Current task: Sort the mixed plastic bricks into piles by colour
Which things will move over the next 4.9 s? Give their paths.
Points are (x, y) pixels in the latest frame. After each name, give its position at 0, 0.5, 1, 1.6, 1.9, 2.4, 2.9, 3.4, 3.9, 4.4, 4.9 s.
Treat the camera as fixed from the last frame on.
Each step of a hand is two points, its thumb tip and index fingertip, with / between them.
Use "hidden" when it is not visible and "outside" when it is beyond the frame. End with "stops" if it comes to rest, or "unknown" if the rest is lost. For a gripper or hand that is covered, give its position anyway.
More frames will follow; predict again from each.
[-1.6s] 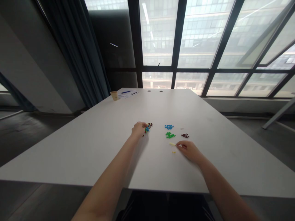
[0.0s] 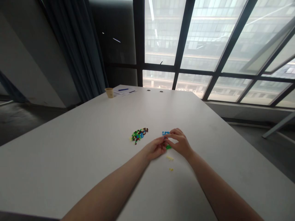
small blue brick: (165, 138) (173, 134) (173, 136) (171, 136) (171, 136) (171, 136) (171, 136) hidden hidden hidden hidden
left hand: (165, 138)/(166, 138) (157, 130)/(157, 130) (155, 128)/(154, 128) (142, 128)/(144, 126) (143, 128)/(145, 127) (143, 128)/(145, 127) (143, 129)/(145, 127) (143, 128)/(145, 127) (143, 128)/(145, 127) (142, 129)/(144, 128) (146, 133)/(148, 134)
right hand: (167, 139)/(164, 137) (173, 134)/(172, 134) (174, 136)/(173, 136) (178, 137)/(172, 135) (177, 138)/(172, 136) (178, 138)/(173, 136) (177, 139)/(172, 137) (178, 140)/(173, 139) (178, 141)/(173, 139) (178, 141)/(173, 139) (179, 138)/(175, 135)

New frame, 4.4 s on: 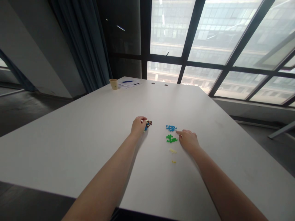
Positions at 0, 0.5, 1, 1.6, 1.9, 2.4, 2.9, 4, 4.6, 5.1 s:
small dark brown brick: hidden hidden hidden (172, 138) (173, 139) (189, 132) (193, 143) stops
left hand: (145, 121)/(148, 120) (149, 126)/(151, 126) (152, 125)/(154, 127) (173, 140)/(169, 138) (172, 141)/(171, 139) (161, 130)/(160, 127) (145, 129)/(148, 127) (148, 128)/(149, 128) (145, 128)/(149, 127) (144, 129)/(149, 128)
right hand: (181, 136)/(176, 133) (183, 132)/(179, 129) (198, 126)/(195, 123) (177, 141)/(174, 138) (175, 142)/(174, 139) (192, 134)/(190, 134) (195, 144)/(194, 143) (193, 139)/(192, 139) stops

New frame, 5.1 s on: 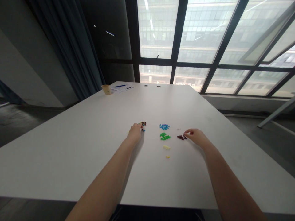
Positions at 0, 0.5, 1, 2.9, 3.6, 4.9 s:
small blue brick: hidden hidden hidden (161, 130) (170, 120) hidden
left hand: (139, 130)/(143, 129) (139, 130)/(144, 128) (138, 130)/(142, 127) (159, 132)/(156, 129) (144, 127)/(147, 125) (163, 134)/(164, 130)
right hand: (185, 134)/(185, 135) (184, 134)/(184, 135) (184, 134)/(184, 135) (165, 133)/(163, 129) (171, 121)/(170, 120) (168, 134)/(165, 130)

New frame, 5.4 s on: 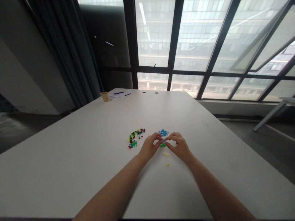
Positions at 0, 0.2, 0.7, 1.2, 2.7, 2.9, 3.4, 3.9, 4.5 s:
small blue brick: (164, 141) (164, 140) (168, 130) (167, 132) (167, 132) (167, 132) (167, 132) hidden hidden
small dark brown brick: hidden hidden hidden hidden hidden hidden (155, 135) (160, 139) (162, 140)
left hand: (163, 142)/(162, 138) (163, 142)/(163, 139) (142, 139)/(145, 139) (142, 137)/(143, 138) (144, 135)/(146, 135) (145, 135)/(146, 135) (155, 136)/(156, 135) (160, 140)/(159, 136) (161, 140)/(161, 139)
right hand: (166, 142)/(165, 141) (166, 142)/(165, 141) (170, 130)/(169, 130) (171, 127)/(170, 128) (172, 131)/(168, 129) (172, 130)/(167, 128) (173, 131)/(168, 129) (163, 143)/(160, 137) (164, 141)/(162, 139)

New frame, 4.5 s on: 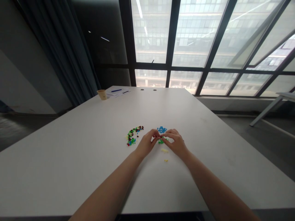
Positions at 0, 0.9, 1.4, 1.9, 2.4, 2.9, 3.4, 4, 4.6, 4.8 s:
small dark brown brick: (160, 137) (184, 139) (183, 140) (183, 140) (183, 140) hidden hidden hidden hidden hidden
small pale yellow brick: hidden hidden hidden hidden (149, 133) (161, 137) (161, 136) (162, 140) (167, 150) (168, 151)
left hand: (159, 137)/(159, 136) (139, 136)/(141, 135) (139, 135)/(140, 135) (141, 134)/(140, 135) (149, 133)/(150, 134) (163, 137)/(161, 137) (162, 138)/(161, 135) (163, 140)/(163, 137) (139, 130)/(140, 128) (133, 131)/(136, 129)
right hand: (162, 138)/(160, 136) (186, 139)/(185, 138) (186, 140)/(184, 139) (187, 142)/(183, 141) (187, 138)/(184, 138) (171, 136)/(167, 135) (169, 138)/(165, 137) (164, 141)/(163, 141) (169, 148)/(168, 150) (173, 148)/(168, 150)

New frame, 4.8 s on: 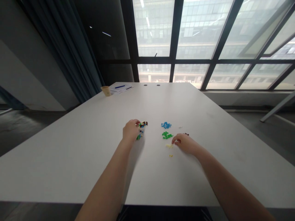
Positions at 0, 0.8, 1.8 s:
small green brick: hidden (146, 127) (163, 134)
left hand: (137, 126)/(140, 125) (147, 128)/(148, 128) (165, 135)/(161, 138)
right hand: (177, 143)/(172, 145) (179, 137)/(173, 139) (172, 134)/(168, 134)

